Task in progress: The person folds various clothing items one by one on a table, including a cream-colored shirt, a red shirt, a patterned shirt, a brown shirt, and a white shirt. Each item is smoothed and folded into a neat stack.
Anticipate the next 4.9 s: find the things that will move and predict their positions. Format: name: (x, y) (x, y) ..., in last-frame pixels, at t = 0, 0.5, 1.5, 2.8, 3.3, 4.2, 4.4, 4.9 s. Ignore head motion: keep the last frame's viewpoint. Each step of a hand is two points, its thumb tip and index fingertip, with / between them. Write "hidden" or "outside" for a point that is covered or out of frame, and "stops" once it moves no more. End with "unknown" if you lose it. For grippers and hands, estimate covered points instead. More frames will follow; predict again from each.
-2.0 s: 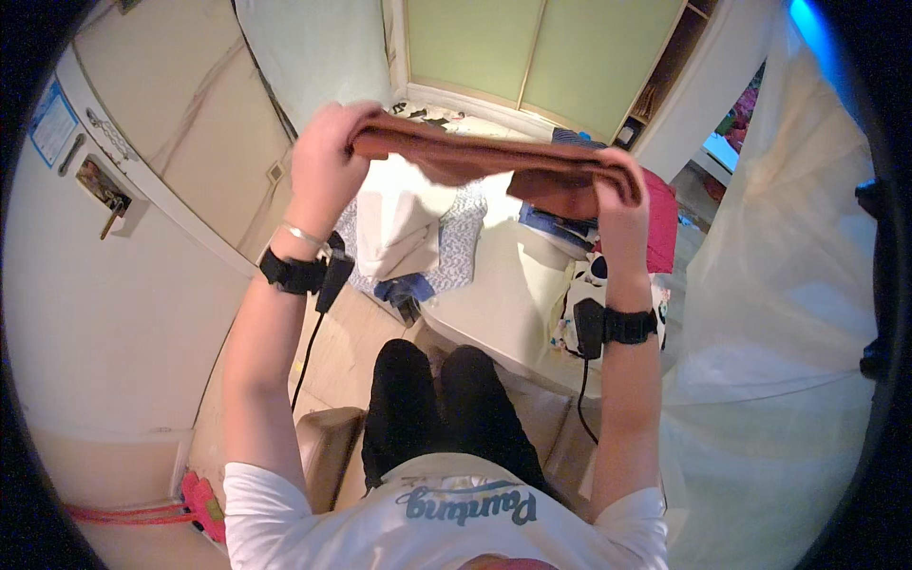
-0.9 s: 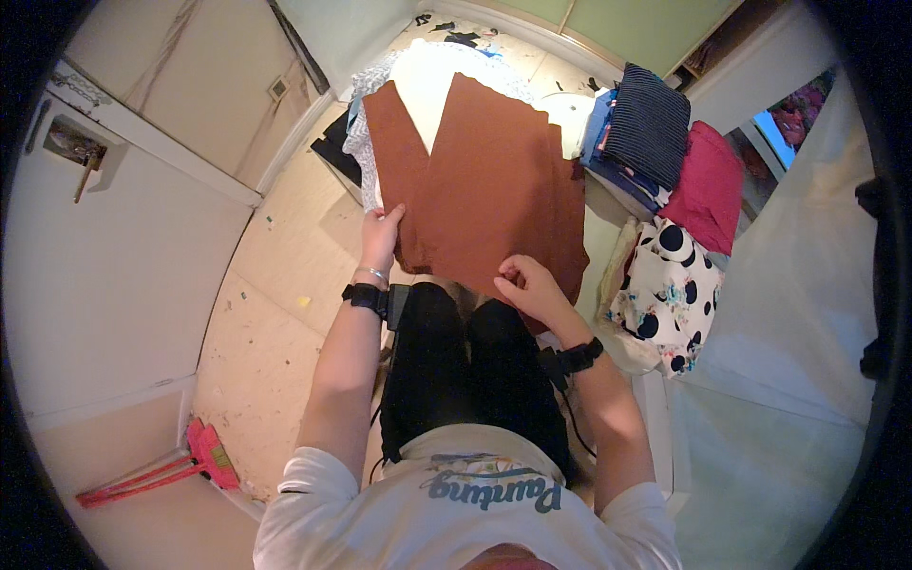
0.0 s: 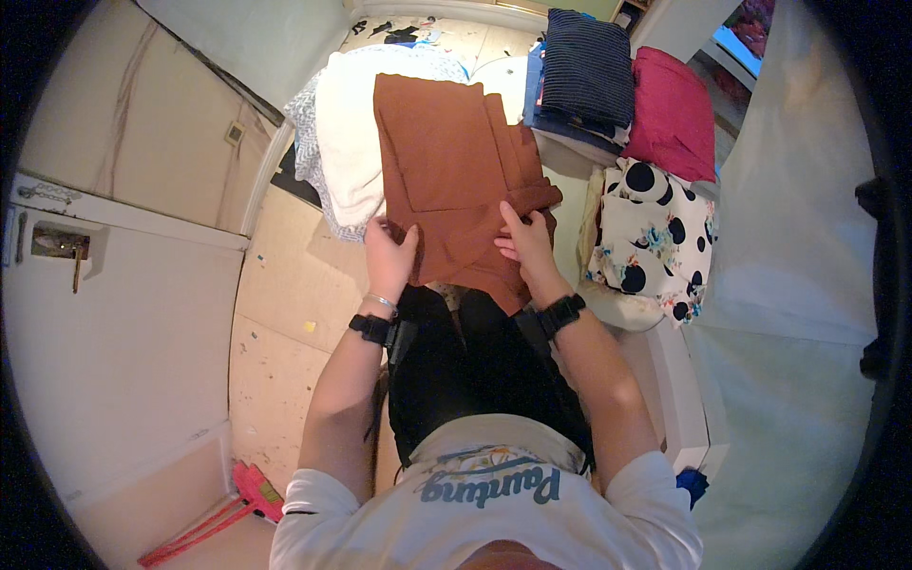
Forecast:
brown long-sleeved shirt: (453, 182) (443, 189) (446, 182) (442, 190) (479, 215) (467, 214) (466, 216) (479, 226)
left hand: (417, 229)/(396, 220) (361, 238)/(363, 238) (484, 246)/(476, 209) (398, 244)/(400, 234) (449, 280)/(442, 269) (408, 230)/(406, 229) (428, 255)/(418, 255) (449, 308)/(444, 291)
right hand: (502, 205)/(513, 211) (494, 204)/(493, 202) (559, 182)/(559, 170) (505, 233)/(517, 224) (538, 256)/(554, 226) (528, 162)/(542, 153) (508, 212)/(522, 186) (547, 304)/(531, 275)

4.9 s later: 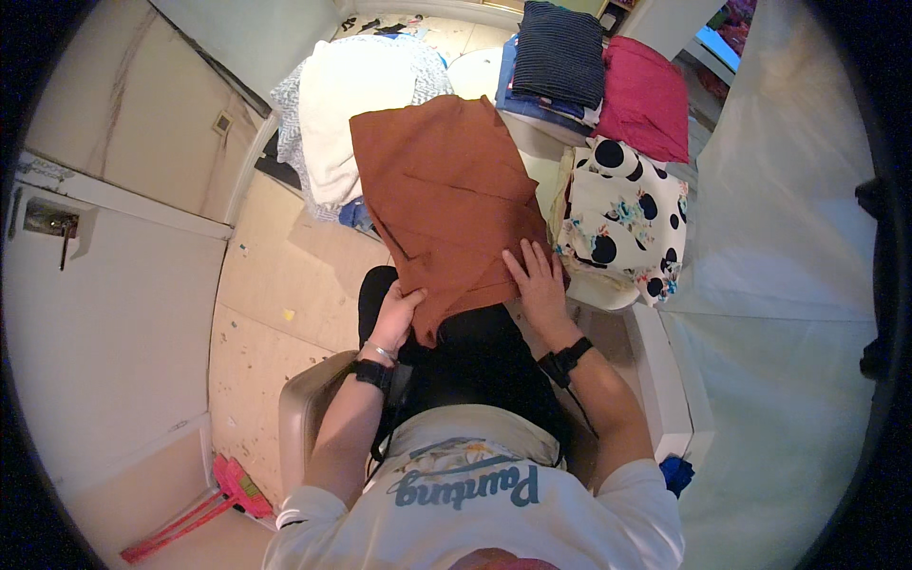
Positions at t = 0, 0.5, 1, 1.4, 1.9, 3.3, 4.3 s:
brown long-sleeved shirt: (453, 207) (443, 221) (436, 175) (439, 179) (446, 209) (480, 232) (582, 225)
left hand: (423, 287)/(418, 272) (366, 288)/(379, 274) (347, 158)/(355, 150) (374, 204)/(372, 204) (383, 228)/(386, 232) (454, 253)/(449, 254) (512, 204)/(516, 182)
right hand: (521, 285)/(504, 255) (520, 287)/(505, 275) (494, 154)/(498, 134) (500, 201)/(518, 185) (517, 226)/(533, 215) (507, 250)/(504, 230) (626, 255)/(640, 214)

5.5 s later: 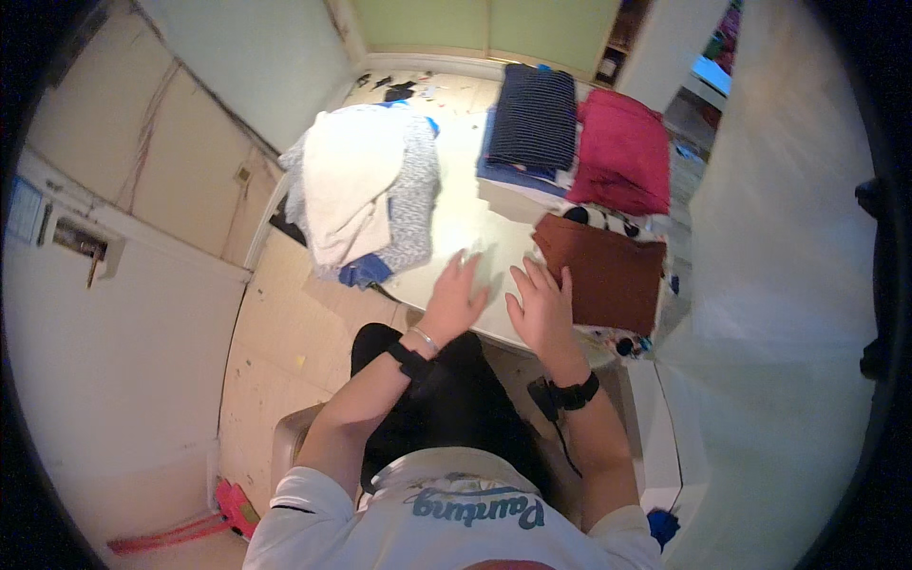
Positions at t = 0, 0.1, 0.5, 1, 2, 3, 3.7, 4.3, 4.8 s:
cream-white garment: (349, 178) (349, 178) (347, 179) (411, 268) (433, 339) (428, 346) (418, 356) (416, 377) (430, 355)
left hand: (481, 289)/(473, 254) (435, 269)/(414, 239) (383, 247)/(372, 231) (450, 344)/(444, 324) (390, 349)/(384, 327) (411, 339)/(424, 325) (374, 306)/(387, 300) (394, 342)/(410, 333) (409, 347)/(390, 302)
right hand: (509, 294)/(517, 266) (481, 295)/(485, 269) (442, 314)/(440, 290) (464, 320)/(458, 307) (499, 344)/(515, 320) (455, 368)/(449, 337) (462, 345)/(462, 335) (431, 338)/(422, 332) (434, 297)/(431, 274)

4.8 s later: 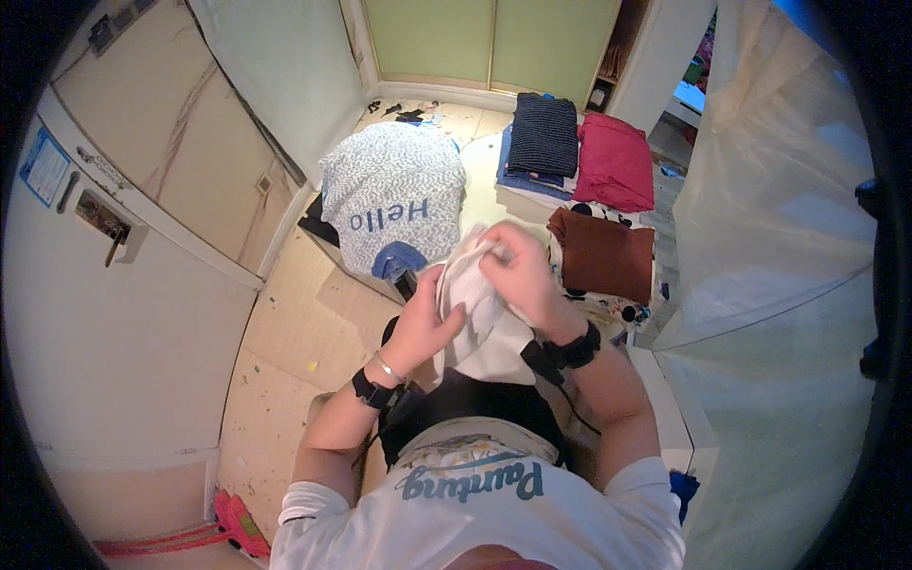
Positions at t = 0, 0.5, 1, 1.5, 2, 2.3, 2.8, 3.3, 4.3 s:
cream-white garment: (479, 311) (464, 253) (461, 270) (440, 295) (443, 178) (437, 225) (450, 283) stops
left hand: (458, 307)/(443, 269) (354, 251)/(354, 242) (357, 252)/(353, 240) (381, 266)/(375, 262) (343, 158)/(352, 133) (355, 270)/(366, 257) (360, 326)/(362, 320) (364, 265)/(363, 262) (479, 278)/(469, 250)
right hand: (487, 257)/(485, 239) (543, 196)/(536, 176) (549, 215)/(547, 205) (504, 292)/(506, 270) (534, 164)/(544, 150) (521, 270)/(530, 237) (519, 337)/(519, 324) (524, 292)/(525, 289) (525, 243)/(527, 239)

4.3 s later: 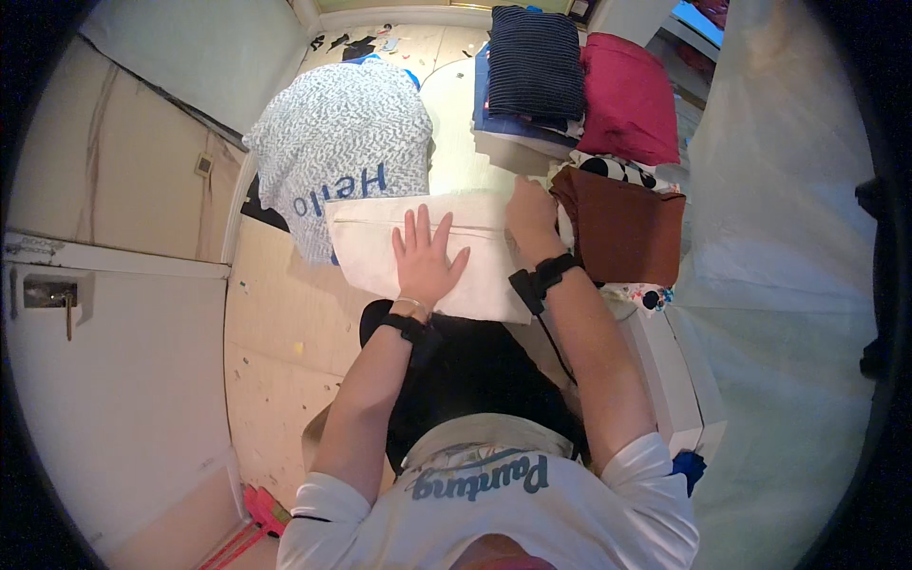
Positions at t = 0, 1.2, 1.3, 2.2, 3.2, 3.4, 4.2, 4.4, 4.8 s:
cream-white garment: (428, 256) (426, 262) (419, 262) (428, 247) (479, 245) (478, 251) (469, 276) (472, 288) (542, 302)
left hand: (465, 250)/(447, 216) (349, 255)/(345, 244) (347, 236)/(342, 224) (357, 251)/(353, 251) (515, 275)/(516, 261) (497, 278)/(499, 250) (440, 279)/(437, 266) (442, 284)/(446, 268) (423, 288)/(451, 264)
right hand: (517, 198)/(519, 190) (516, 252)/(513, 238) (518, 221)/(516, 210) (420, 273)/(427, 232) (516, 263)/(502, 254) (514, 284)/(516, 265) (521, 285)/(531, 278) (513, 307)/(503, 314) (558, 307)/(558, 261)

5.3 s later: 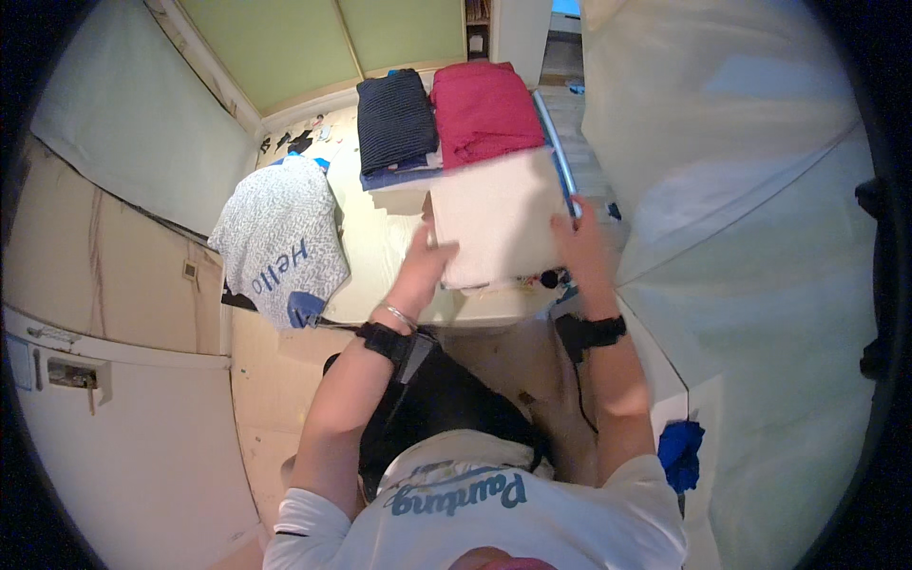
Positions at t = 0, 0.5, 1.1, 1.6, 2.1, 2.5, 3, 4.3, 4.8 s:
grey and blue knit Hello sweater: (281, 242) (281, 242) (281, 242) (277, 243) (293, 294) (295, 314) (300, 287) (377, 309) (360, 310)
left hand: (453, 247)/(437, 222) (455, 236)/(445, 202) (444, 269)/(433, 241) (320, 278)/(315, 274) (378, 332)/(348, 309) (345, 342)/(303, 329) (266, 335)/(245, 327) (323, 343)/(320, 345) (304, 339)/(298, 344)
right hand: (553, 225)/(568, 203) (504, 222)/(515, 188) (448, 274)/(443, 253) (383, 316)/(373, 293) (383, 300)/(370, 284) (294, 272)/(275, 256) (198, 247)/(182, 223) (374, 355)/(373, 334) (318, 255)/(328, 248)

